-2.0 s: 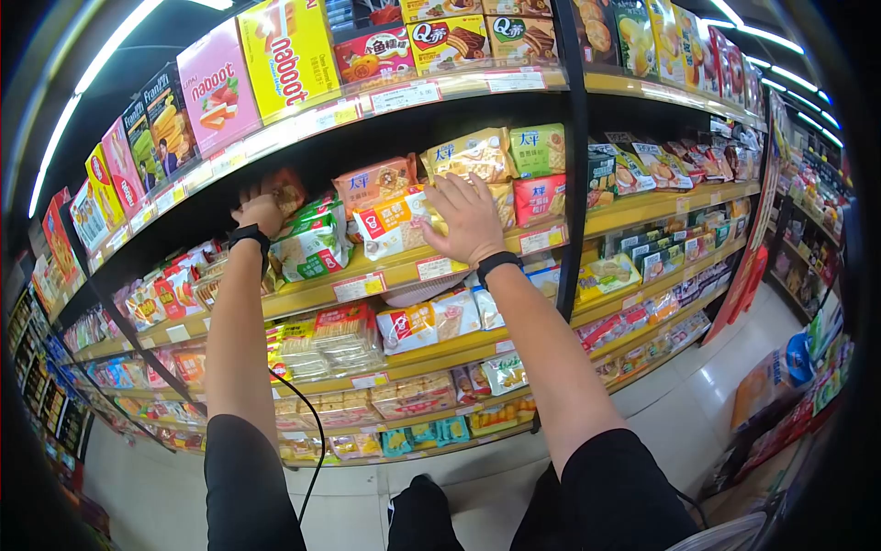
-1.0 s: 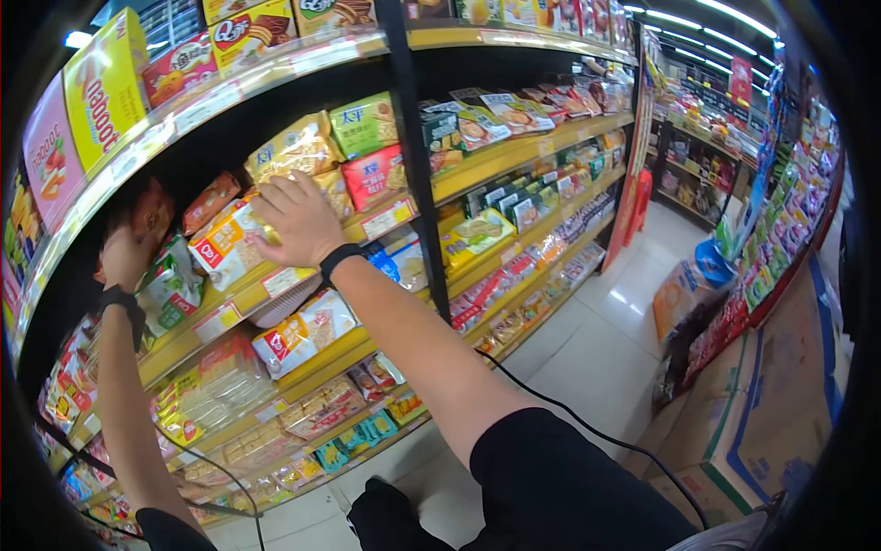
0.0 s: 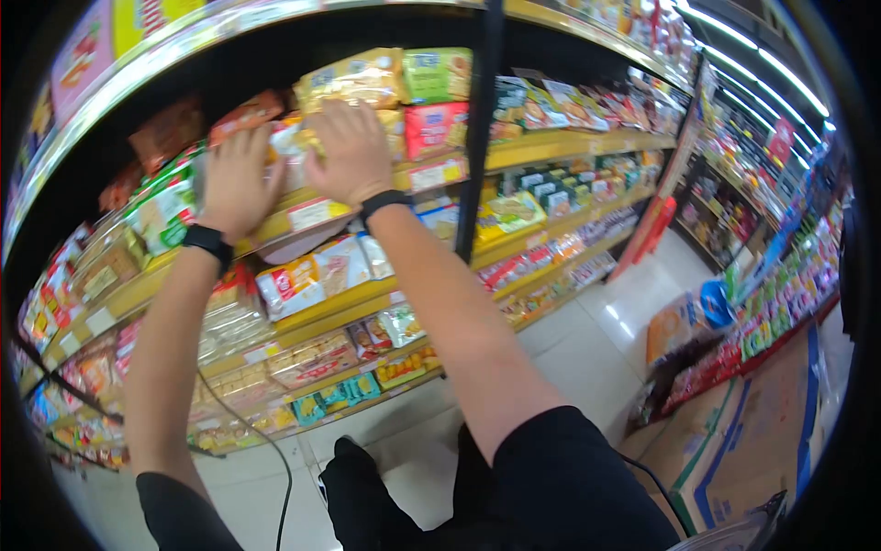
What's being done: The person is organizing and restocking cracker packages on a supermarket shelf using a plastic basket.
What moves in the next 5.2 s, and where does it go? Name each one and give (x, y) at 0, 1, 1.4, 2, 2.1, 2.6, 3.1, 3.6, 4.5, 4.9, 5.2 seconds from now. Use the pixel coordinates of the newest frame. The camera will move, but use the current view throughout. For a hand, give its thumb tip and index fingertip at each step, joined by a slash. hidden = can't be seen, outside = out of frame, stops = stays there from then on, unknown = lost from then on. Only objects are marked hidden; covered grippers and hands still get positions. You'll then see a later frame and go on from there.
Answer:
left hand: (274, 155)/(264, 117) (250, 172)/(239, 135) (249, 171)/(239, 135) (244, 171)/(238, 134) (246, 170)/(237, 133) (239, 169)/(231, 133) (241, 168)/(226, 137) (246, 170)/(224, 145) (251, 172)/(231, 144) (254, 173)/(228, 142) (255, 179)/(224, 146)
right hand: (307, 147)/(313, 115) (305, 145)/(314, 119) (305, 145)/(315, 122) (305, 151)/(319, 127) (305, 150)/(319, 128) (301, 148)/(315, 109) (299, 152)/(313, 119) (308, 141)/(334, 119) (308, 138)/(323, 115) stops

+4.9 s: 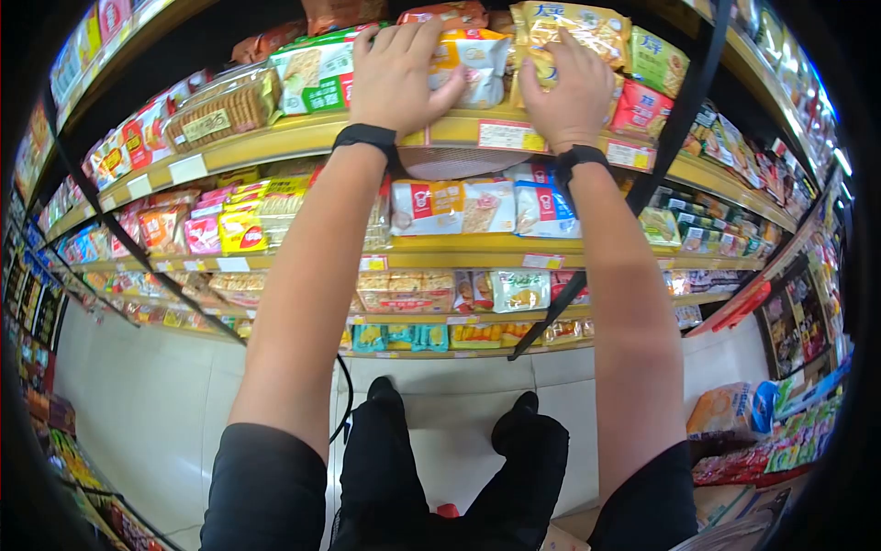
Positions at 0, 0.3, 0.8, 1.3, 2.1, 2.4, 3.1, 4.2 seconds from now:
left hand: (460, 66)/(441, 22) (464, 70)/(439, 22) (462, 69)/(441, 34) (463, 69)/(444, 33) (465, 67)/(441, 20) (465, 67)/(443, 21) (456, 60)/(437, 23) (479, 150)/(510, 105)

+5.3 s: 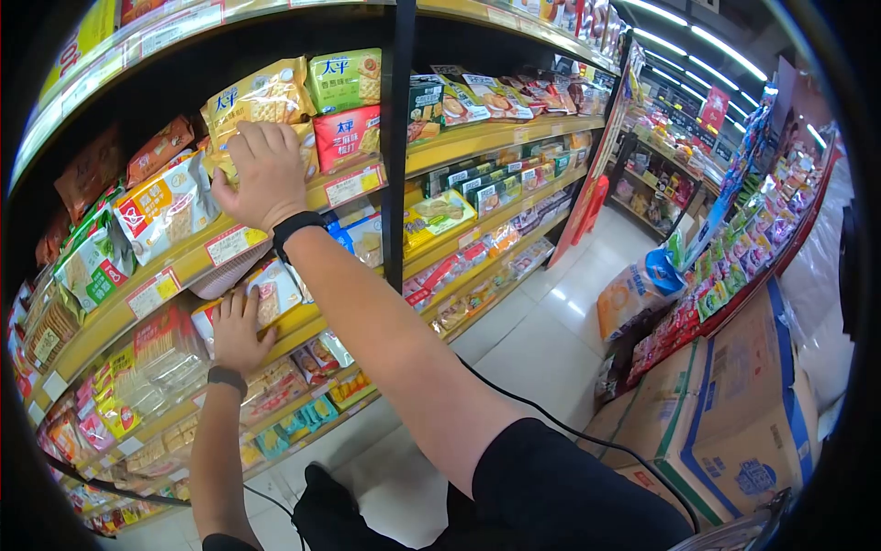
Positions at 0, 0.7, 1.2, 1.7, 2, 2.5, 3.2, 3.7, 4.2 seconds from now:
right hand: (220, 170)/(234, 144) (219, 170)/(233, 143) (218, 169)/(232, 149) (217, 167)/(231, 147) (218, 167)/(232, 147) (216, 171)/(227, 142) (300, 261)/(309, 234) (301, 266)/(314, 243) (310, 279)/(320, 250)

